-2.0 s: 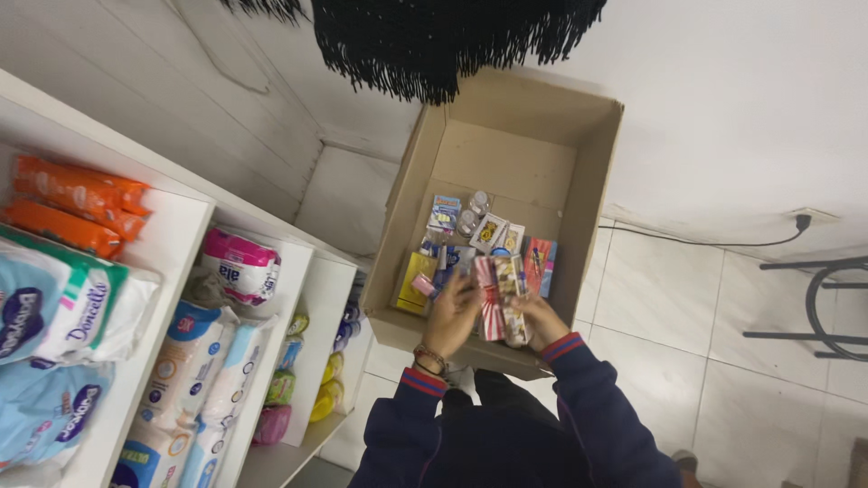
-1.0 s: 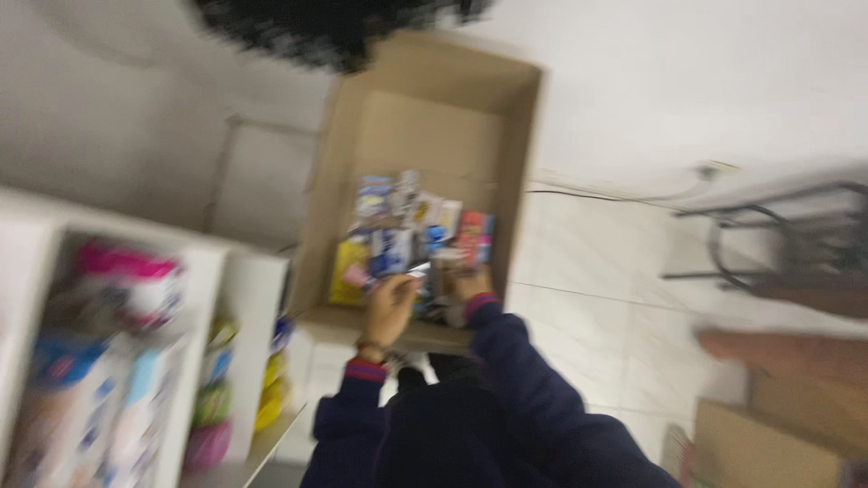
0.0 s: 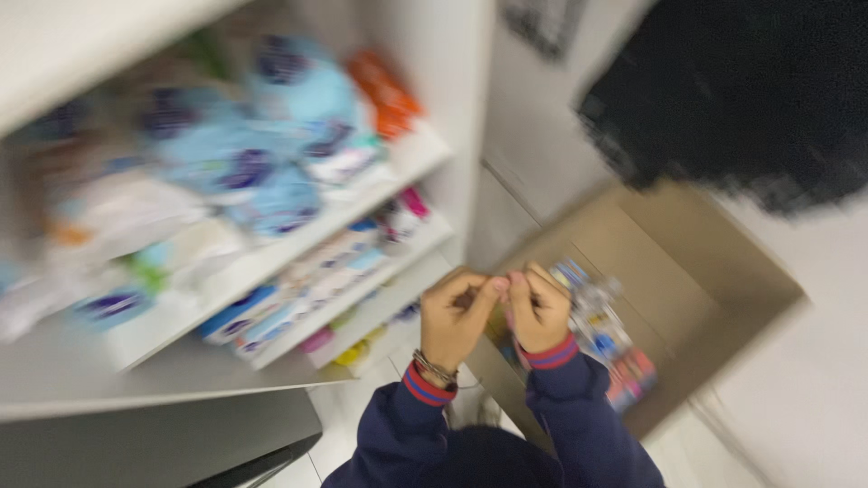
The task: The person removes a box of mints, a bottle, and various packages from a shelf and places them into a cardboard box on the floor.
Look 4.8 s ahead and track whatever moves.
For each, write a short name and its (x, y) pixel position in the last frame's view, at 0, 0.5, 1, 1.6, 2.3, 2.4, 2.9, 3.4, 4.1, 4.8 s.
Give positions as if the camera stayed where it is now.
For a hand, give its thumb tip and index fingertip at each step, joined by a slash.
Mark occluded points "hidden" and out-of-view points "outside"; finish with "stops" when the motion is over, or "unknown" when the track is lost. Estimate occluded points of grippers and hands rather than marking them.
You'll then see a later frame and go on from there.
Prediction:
round tub of cotton swabs: hidden outside outside outside (78, 46) (124, 44) (128, 70) (105, 180) (186, 163) (240, 147)
round tub of cotton swabs: hidden outside outside outside outside outside outside outside (40, 111) (116, 111)
left hand: (506, 278)/(504, 290) (24, 209)/(72, 220) outside outside outside outside outside outside outside outside
right hand: (514, 273)/(503, 303) (270, 169)/(251, 159) (73, 55)/(59, 65) outside/(2, 115) (75, 101)/outside (134, 104)/outside (81, 101)/(89, 23) (92, 222)/(30, 148) (169, 202)/(105, 125) (239, 162)/(177, 99)

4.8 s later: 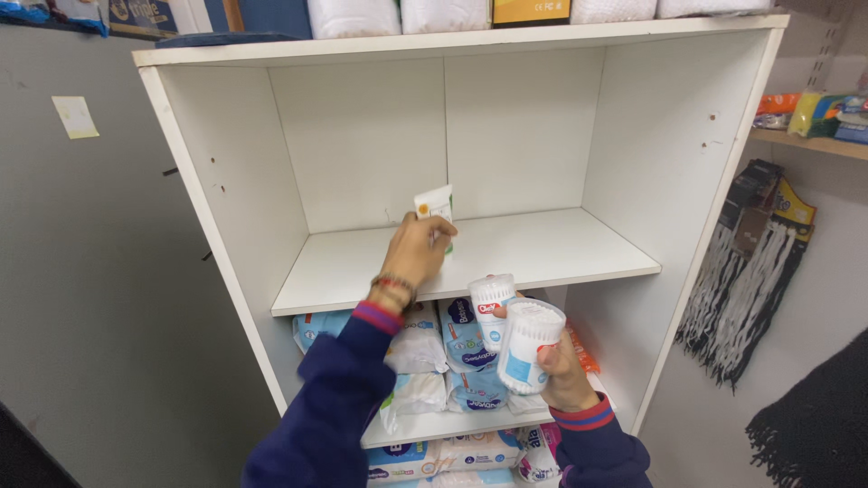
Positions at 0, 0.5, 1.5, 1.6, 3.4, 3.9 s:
round tub of cotton swabs: (529, 346) (622, 405) outside outside hidden hidden
round tub of cotton swabs: (494, 309) (564, 358) outside hidden hidden hidden
white cream tube with floral print: (437, 217) (512, 368) outside outside hidden hidden
left hand: (444, 237)/(455, 233) (508, 360)/(482, 302) outside outside (507, 428)/(614, 483) outside/(655, 444)
right hand: (539, 354)/(501, 310) (672, 410)/(585, 371) outside outside outside/(546, 461) (629, 478)/(575, 395)

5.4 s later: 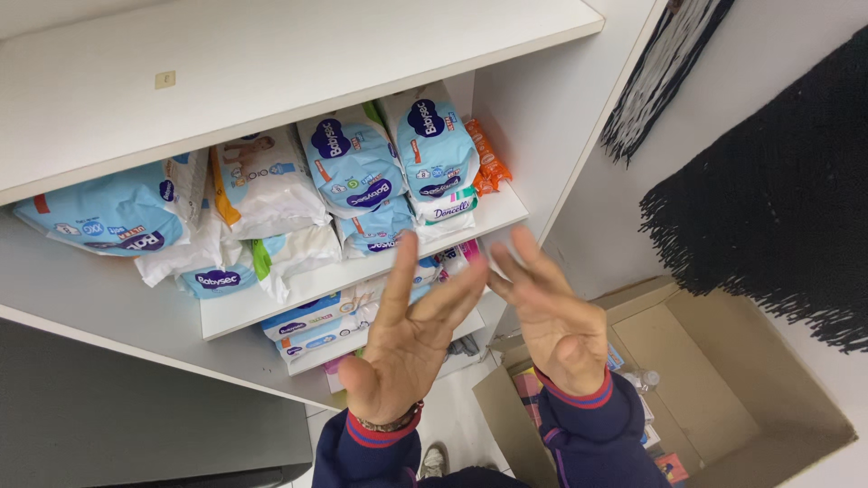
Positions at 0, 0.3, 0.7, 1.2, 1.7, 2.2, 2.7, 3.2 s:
left hand: (345, 367)/(420, 255) (357, 374)/(437, 270) (353, 372)/(447, 296) (379, 333)/(468, 305) (395, 305)/(456, 257) (411, 270)/(461, 280) (402, 272)/(458, 274) (401, 276)/(452, 276)
right hand: (567, 345)/(532, 286) (562, 349)/(509, 320) (571, 349)/(510, 357) (543, 299)/(499, 338) (559, 257)/(515, 265) (505, 232)/(489, 269) (449, 231)/(430, 223) (423, 250)/(424, 246)

